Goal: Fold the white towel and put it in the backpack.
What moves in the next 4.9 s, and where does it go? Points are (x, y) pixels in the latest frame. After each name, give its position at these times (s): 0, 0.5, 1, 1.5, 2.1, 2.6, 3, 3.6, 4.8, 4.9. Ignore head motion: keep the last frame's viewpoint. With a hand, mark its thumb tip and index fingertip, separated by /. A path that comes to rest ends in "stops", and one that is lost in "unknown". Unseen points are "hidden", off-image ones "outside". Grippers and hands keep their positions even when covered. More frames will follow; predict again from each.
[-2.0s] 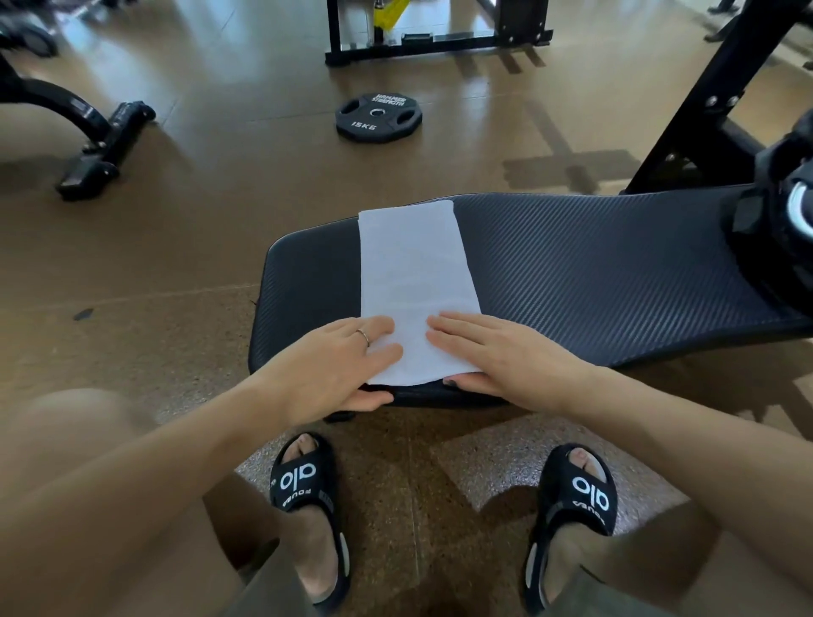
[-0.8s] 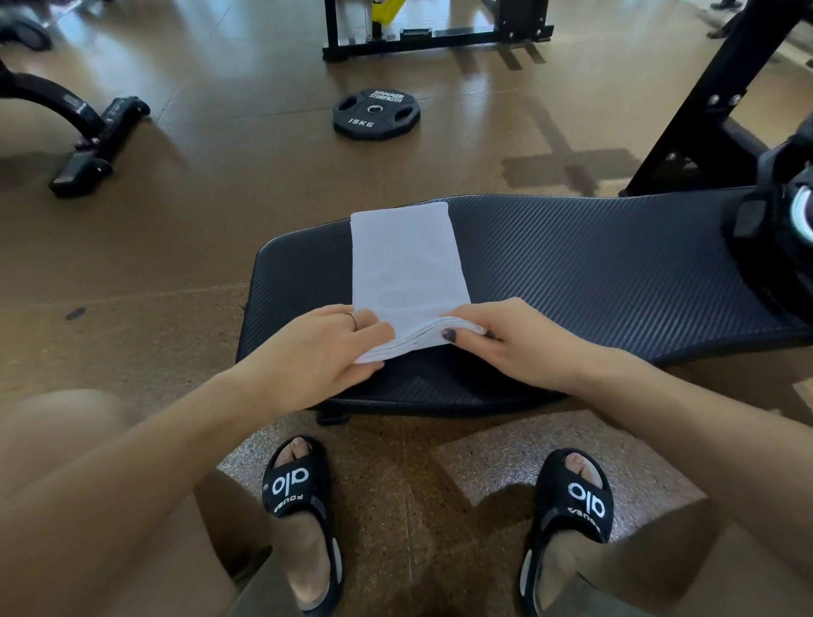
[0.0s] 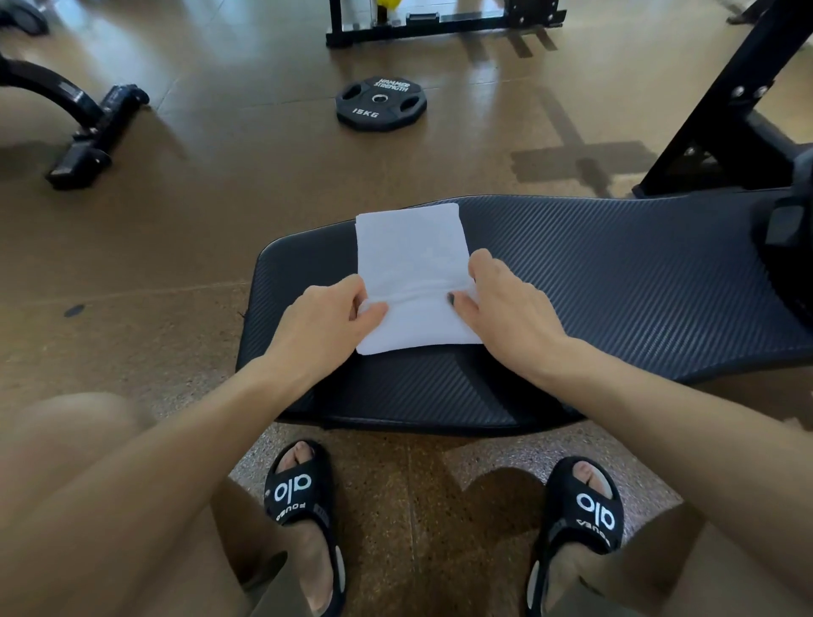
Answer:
white towel: (414, 280) (413, 276) (412, 258) (406, 254) (412, 249) (413, 260) (416, 296) (471, 366) outside outside
gray backpack with metal handle: (793, 235) (793, 235) (793, 235) (793, 235) (793, 235) (793, 235) (793, 235) (793, 235) (793, 235) outside
left hand: (379, 301)/(357, 313) (402, 322)/(391, 310) (382, 282)/(380, 274) (373, 248)/(360, 257) (398, 293)/(386, 257) (373, 251)/(382, 254) (392, 291)/(379, 305) (489, 390)/(463, 358) outside outside
right hand: (457, 286)/(476, 277) (442, 340)/(451, 308) (451, 259)/(455, 239) (443, 238)/(452, 227) (455, 287)/(444, 251) (453, 230)/(444, 222) (455, 253)/(430, 250) (518, 330)/(521, 288) outside outside

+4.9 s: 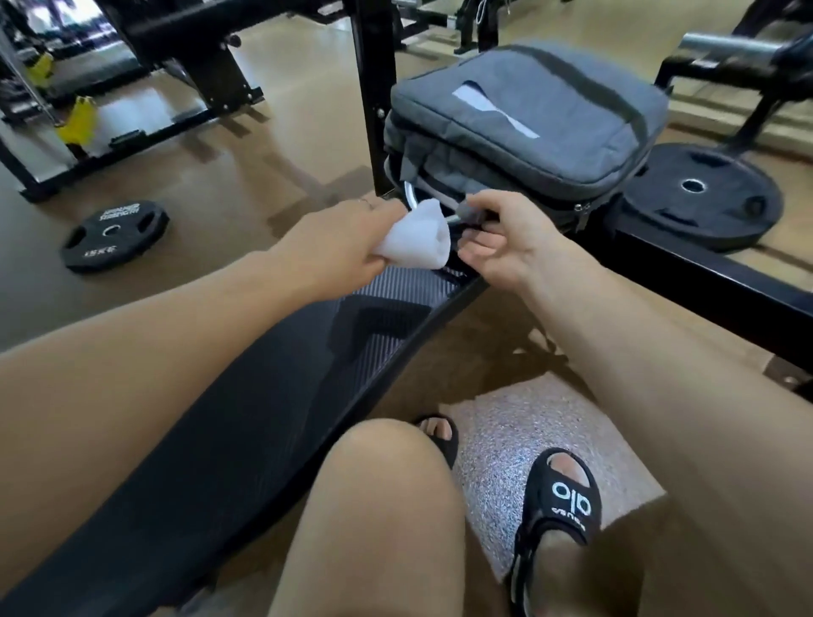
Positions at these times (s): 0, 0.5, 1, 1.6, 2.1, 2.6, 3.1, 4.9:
white towel: (414, 238) (438, 214) (462, 205) (475, 217) (473, 222) (474, 222) (473, 233) (465, 227)
gray backpack with metal handle: (523, 130) (490, 97) (481, 93) (470, 91) (484, 109) (483, 107) (488, 112) (490, 110)
left hand: (385, 252)/(394, 227) (407, 213)/(428, 196) (437, 208)/(461, 168) (448, 225)/(480, 177) (450, 227)/(479, 187) (450, 231)/(481, 190) (447, 232)/(470, 200) (439, 234)/(466, 197)
right hand: (461, 202)/(458, 215) (503, 103)/(481, 105) (495, 109)/(476, 105) (498, 99)/(486, 88) (487, 163)/(487, 147) (475, 132)/(475, 127) (464, 170)/(471, 157) (476, 101)/(467, 105)

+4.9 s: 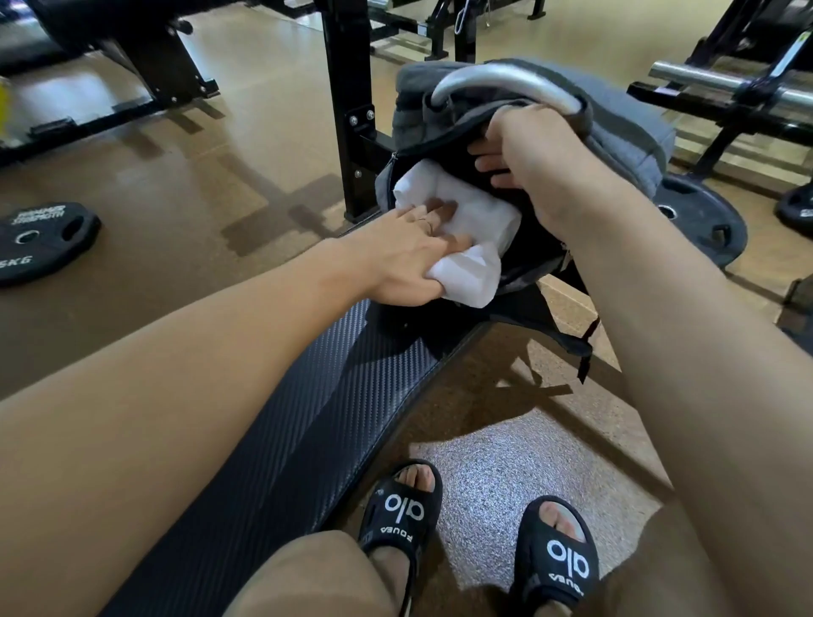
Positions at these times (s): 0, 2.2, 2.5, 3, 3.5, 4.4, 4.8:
white towel: (465, 271) (478, 241) hidden hidden hidden hidden hidden
gray backpack with metal handle: (527, 150) (527, 155) (528, 160) stops
left hand: (436, 279)/(464, 234) (465, 194)/(473, 208) (476, 243)/(457, 182) (504, 307)/(499, 263) (527, 290)/(516, 271) (538, 267)/(528, 270) (512, 264)/(506, 259)
right hand: (488, 129)/(476, 132) (566, 274)/(554, 282) (561, 284)/(568, 283) (547, 276)/(547, 272) (544, 288)/(542, 293) (549, 265)/(536, 261) (561, 268)/(563, 255)

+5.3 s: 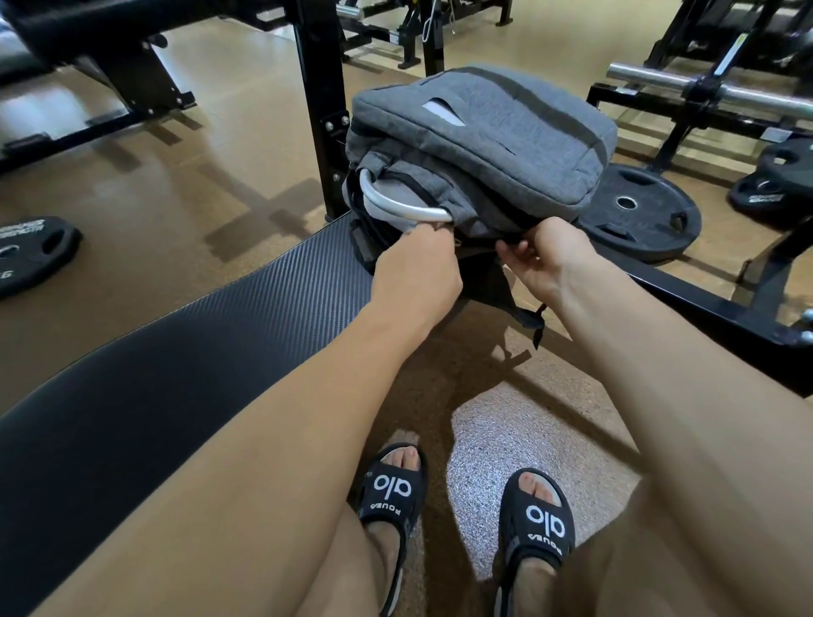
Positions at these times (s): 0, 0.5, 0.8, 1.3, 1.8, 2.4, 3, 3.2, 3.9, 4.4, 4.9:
gray backpack with metal handle: (478, 155) (477, 157) (479, 159) (480, 161) (483, 159) (484, 158) (489, 167) (490, 165) stops
left hand: (442, 241)/(441, 240) (426, 227)/(424, 234) (449, 242)/(444, 247) (452, 246)/(453, 257) (347, 179)/(367, 155) (352, 184)/(355, 184) (369, 208)/(360, 215) (381, 209)/(379, 217) (447, 219)/(437, 213) (438, 230)/(435, 236) (456, 227)/(448, 212)
right hand: (527, 249)/(524, 223) (528, 242)/(530, 210) (537, 242)/(528, 225) (468, 244)/(461, 241) (472, 248)/(459, 248) (472, 246)/(458, 248) (485, 258)/(460, 247) (488, 259)/(466, 252) (474, 249)/(477, 252) (463, 257)/(457, 269) (475, 256)/(472, 277)

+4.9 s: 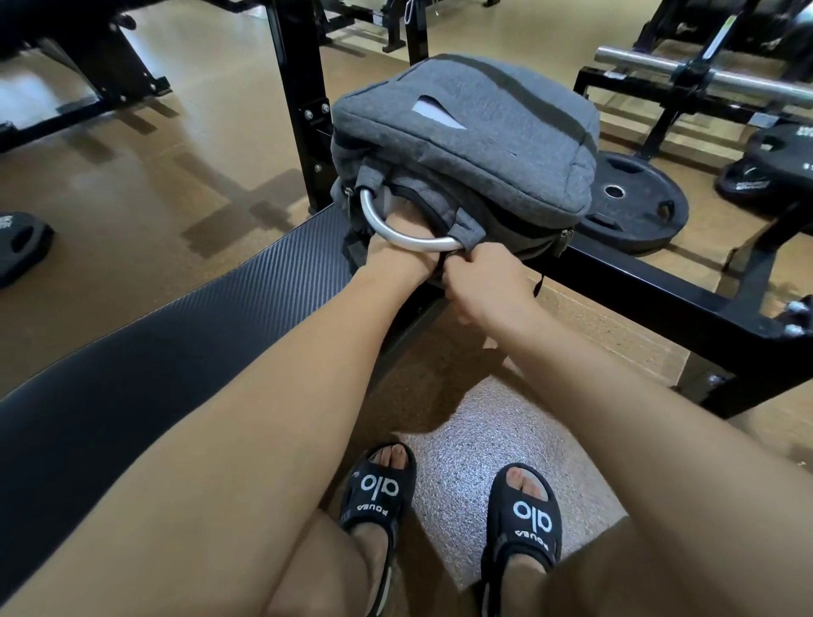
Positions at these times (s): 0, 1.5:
left hand: (436, 224)/(429, 207) (326, 196)/(316, 205)
right hand: (454, 257)/(452, 278) (496, 261)/(489, 264)

